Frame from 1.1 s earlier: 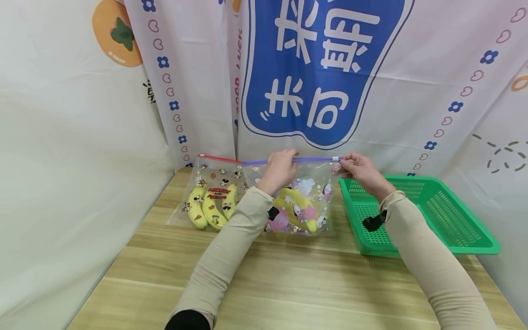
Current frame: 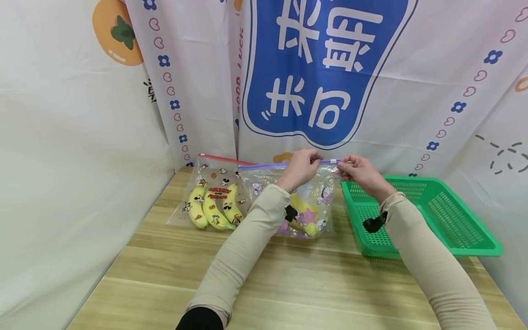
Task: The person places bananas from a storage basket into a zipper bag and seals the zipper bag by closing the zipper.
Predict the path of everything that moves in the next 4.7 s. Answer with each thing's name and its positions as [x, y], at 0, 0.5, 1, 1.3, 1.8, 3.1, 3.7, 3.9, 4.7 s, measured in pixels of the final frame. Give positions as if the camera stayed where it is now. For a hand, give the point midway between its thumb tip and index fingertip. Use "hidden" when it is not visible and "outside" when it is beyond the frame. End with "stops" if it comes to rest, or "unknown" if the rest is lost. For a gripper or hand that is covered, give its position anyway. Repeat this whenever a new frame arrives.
left hand: [314, 160] [322, 162] [325, 164] [324, 165] [324, 165] [318, 166] [309, 168] [309, 168] [305, 168]

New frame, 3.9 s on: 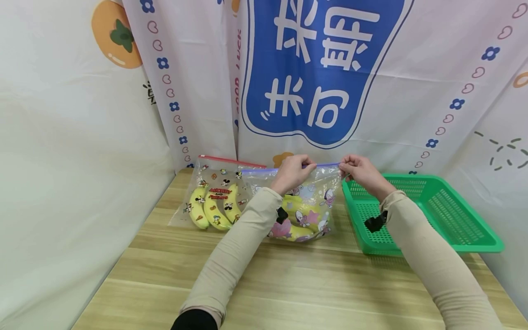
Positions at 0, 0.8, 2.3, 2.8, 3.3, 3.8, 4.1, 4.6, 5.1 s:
purple-zipper bag of bananas: [296, 204] [297, 203] [299, 201] [302, 200] [303, 199] [303, 198] [303, 197] [304, 194] hidden
left hand: [309, 168] [304, 168] [278, 165] [273, 164] [267, 163] [259, 162] [253, 162] [257, 156] unknown
right hand: [332, 166] [333, 167] [336, 167] [339, 167] [340, 166] [340, 165] [341, 164] [341, 160] unknown

